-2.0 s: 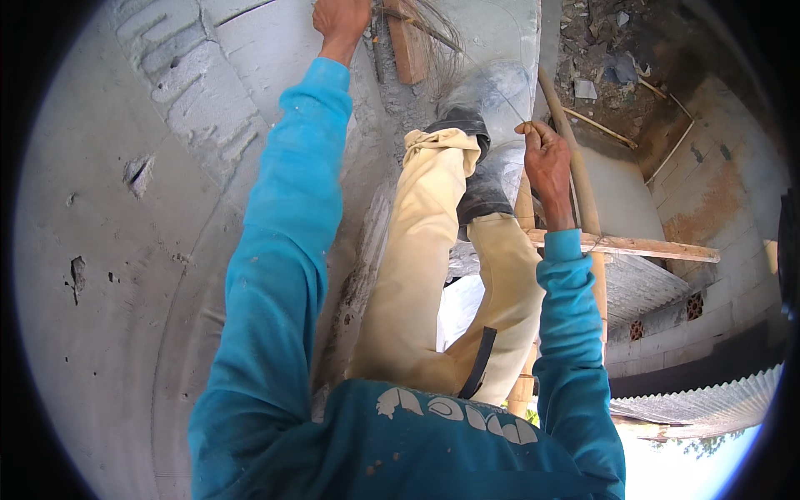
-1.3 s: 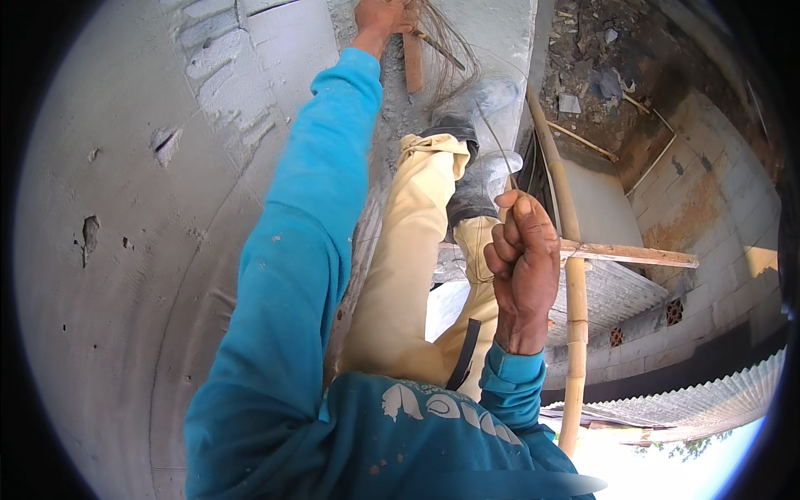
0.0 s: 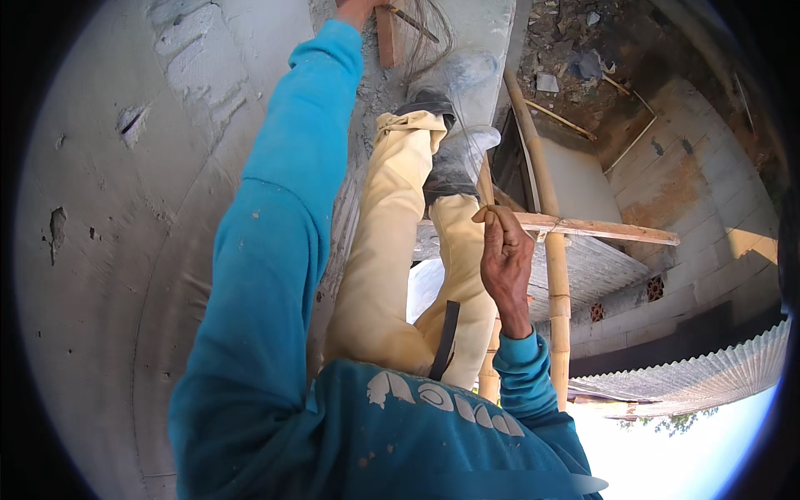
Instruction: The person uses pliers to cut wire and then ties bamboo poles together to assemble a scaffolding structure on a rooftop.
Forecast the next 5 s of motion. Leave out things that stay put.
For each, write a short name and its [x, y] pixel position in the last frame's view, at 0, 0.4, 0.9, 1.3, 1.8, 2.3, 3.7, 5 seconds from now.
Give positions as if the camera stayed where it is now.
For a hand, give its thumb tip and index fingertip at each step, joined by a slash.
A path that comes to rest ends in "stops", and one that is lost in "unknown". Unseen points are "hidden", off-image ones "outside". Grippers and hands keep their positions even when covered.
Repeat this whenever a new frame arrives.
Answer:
bundle of rusty tie wire: [431, 22] [430, 16] [427, 18] [433, 10] [431, 15] [433, 19] [429, 12] [430, 2]
few thin strands of tie wire: [466, 140] [504, 112] [563, 129] [640, 92] [592, 81] [558, 93] [519, 98] [574, 23]
right hand: [495, 211]/[489, 213] [519, 144]/[503, 151] [585, 174]/[556, 176] [674, 144]/[649, 127] [607, 117]/[584, 113] [576, 118]/[558, 114] [538, 124]/[521, 127] [600, 40]/[587, 34]

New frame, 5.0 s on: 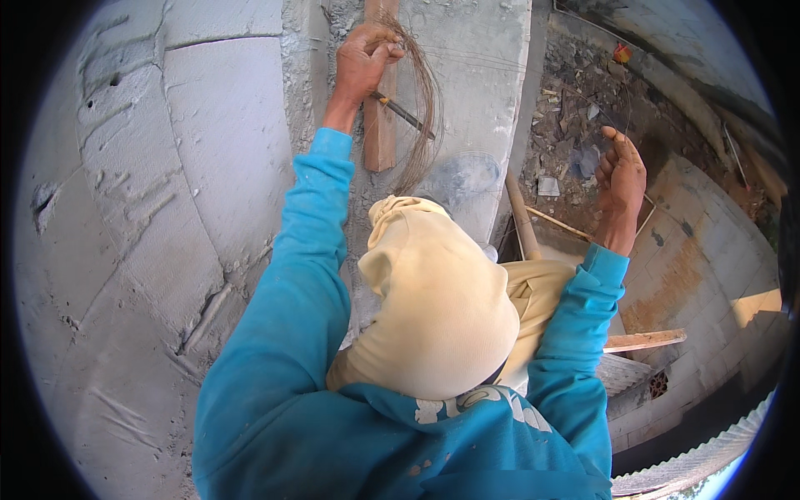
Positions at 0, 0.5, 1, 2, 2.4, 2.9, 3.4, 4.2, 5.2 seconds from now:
bundle of rusty tie wire: [429, 94] [422, 89] [422, 86] [411, 61] [411, 57] [425, 69] [425, 63] [425, 70] [427, 72]
few thin strands of tie wire: [590, 116] [579, 82] [575, 75] [581, 76] [573, 85] [568, 103] [567, 100] [576, 108] [576, 107]
left hand: [392, 44]/[398, 37] [374, 49]/[391, 38] [372, 56]/[383, 57] [384, 23]/[383, 18] [366, 19]/[367, 16] [394, 28]/[388, 17] [383, 20]/[383, 16] [394, 22]/[388, 15] [387, 26]/[382, 23]
right hand: [619, 135]/[604, 129] [621, 107]/[604, 102] [626, 107]/[612, 104] [619, 109]/[606, 100] [624, 126]/[610, 126] [624, 145]/[613, 144] [623, 145]/[612, 141] [622, 148]/[611, 141] [619, 141]/[609, 139]

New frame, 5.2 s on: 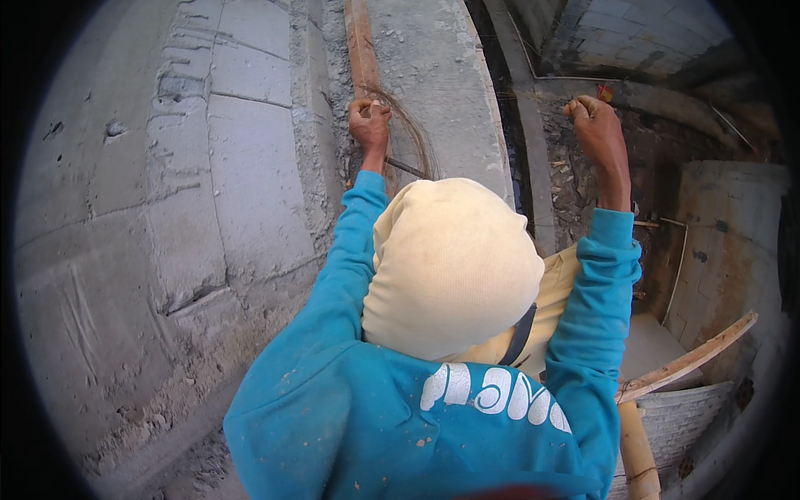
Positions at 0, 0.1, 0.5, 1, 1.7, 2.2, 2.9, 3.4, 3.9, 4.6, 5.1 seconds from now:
bundle of rusty tie wire: [416, 135] [415, 135] [422, 140] [421, 136] [426, 138] [419, 139] [421, 142] [421, 137] [422, 137] [419, 131] [411, 115]
few thin strands of tie wire: [528, 99] [524, 108] [506, 128] [507, 120] [503, 120] [511, 116] [511, 140] [512, 151] [487, 155] [493, 154] [539, 119]
left hand: [375, 101]/[371, 101] [379, 99]/[376, 100] [383, 94]/[382, 101] [379, 92]/[381, 92] [389, 91]/[388, 86] [371, 92]/[374, 95] [400, 101]/[387, 119] [387, 90]/[385, 113] [389, 82]/[388, 101] [382, 77]/[383, 87] [391, 63]/[391, 69]
right hand: [575, 106]/[570, 113] [566, 112]/[562, 117] [536, 127]/[535, 129] [538, 118]/[537, 119] [540, 118]/[537, 118] [549, 116]/[548, 118] [546, 138]/[543, 133] [547, 162]/[543, 160] [550, 198]/[543, 194] [571, 208]/[563, 204] [575, 123]/[576, 122]

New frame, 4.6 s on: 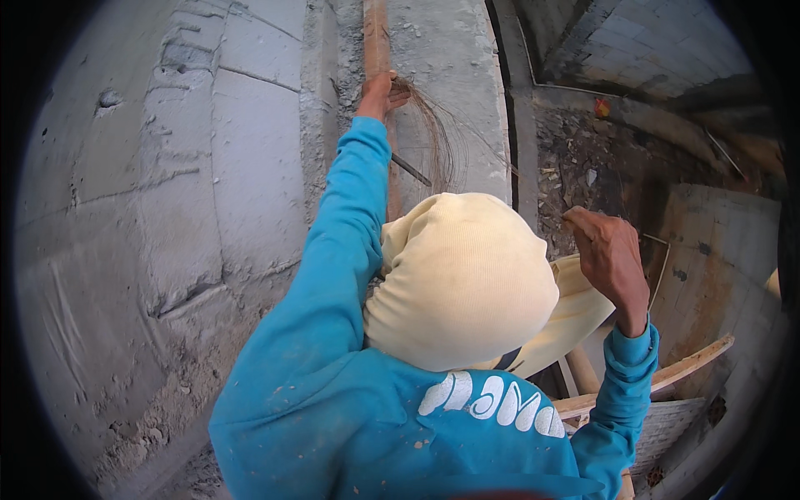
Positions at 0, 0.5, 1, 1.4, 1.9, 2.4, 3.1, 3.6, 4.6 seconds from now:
bundle of rusty tie wire: [438, 135] [448, 124] [468, 116] stops
few thin strands of tie wire: [510, 169] [556, 138] [549, 138] [508, 186] [495, 134] [453, 98] [458, 108] [467, 117] [464, 132]
left hand: [393, 71]/[392, 80] [410, 59]/[406, 64] [408, 72]/[380, 79] [486, 113]/[495, 121] [497, 148]/[501, 150] [436, 66]/[413, 81] [429, 79]/[422, 77] [442, 87]/[428, 79] [445, 109]/[441, 105]
right hand: [579, 230]/[572, 226] [590, 148]/[591, 146] [581, 175]/[576, 166] [536, 219]/[528, 209] [490, 109]/[498, 115] [465, 113]/[466, 113] [480, 112]/[473, 114] [477, 118]/[471, 118] [470, 133]/[467, 133]

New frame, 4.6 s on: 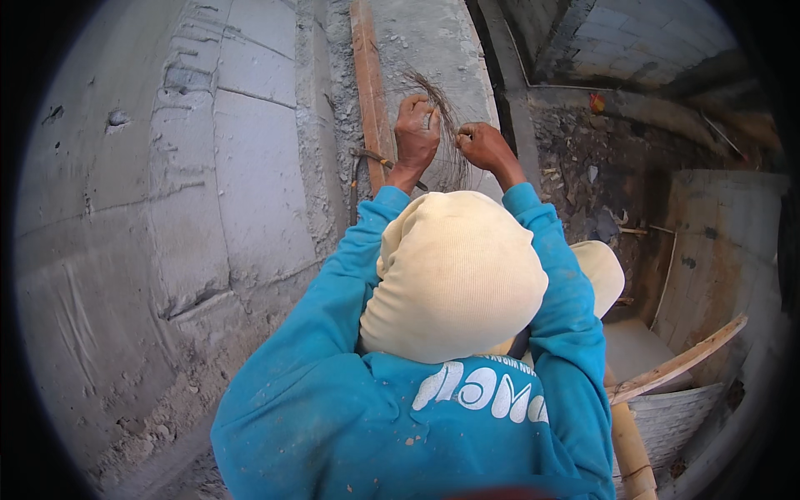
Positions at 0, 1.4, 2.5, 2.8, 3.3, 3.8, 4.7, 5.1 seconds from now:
bundle of rusty tie wire: [449, 127] [445, 134] [425, 145] [417, 136] [415, 130] [412, 139] [434, 149] [423, 140]
few thin strands of tie wire: [456, 135] [453, 143] [452, 130] [434, 139] [544, 89] [680, 128] [769, 257] hidden
left hand: [436, 115]/[431, 111] [439, 102]/[438, 97] [399, 90]/[392, 94] [405, 86]/[403, 92] [380, 74]/[369, 77] [384, 74]/[354, 68] [437, 117]/[425, 99] [428, 80]/[415, 69]
right hand: [461, 136]/[460, 136] [460, 153]/[456, 147] [445, 158]/[442, 152] [442, 151]/[442, 152] [560, 117]/[551, 122] [681, 155]/[668, 157] unknown

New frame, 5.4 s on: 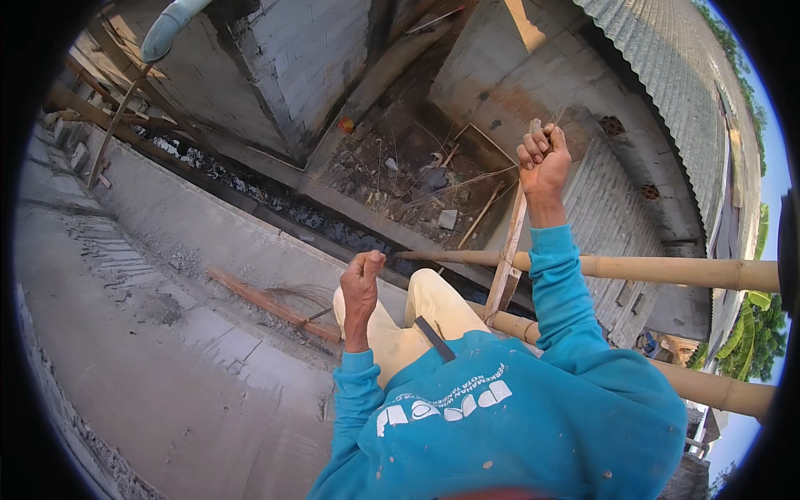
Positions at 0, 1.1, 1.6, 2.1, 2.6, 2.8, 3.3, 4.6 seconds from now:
few thin strands of tie wire: [469, 182] [499, 226] [516, 279] [446, 311] [502, 315] [500, 317] [421, 315] [433, 366]
left hand: [371, 256]/[378, 259] [339, 132]/[375, 145] [324, 96]/[325, 120] [190, 121]/[206, 121] [367, 194]/[414, 203] [385, 168]/[425, 193] [317, 173]/[325, 176] [244, 203]/[266, 188]
right hand: [555, 125]/[549, 131] [596, 284]/[582, 275] [605, 335]/[614, 304] [556, 386]/[561, 371] [559, 364]/[561, 351] [535, 363]/[533, 351] [527, 434]/[510, 418] [495, 402]/[486, 395]

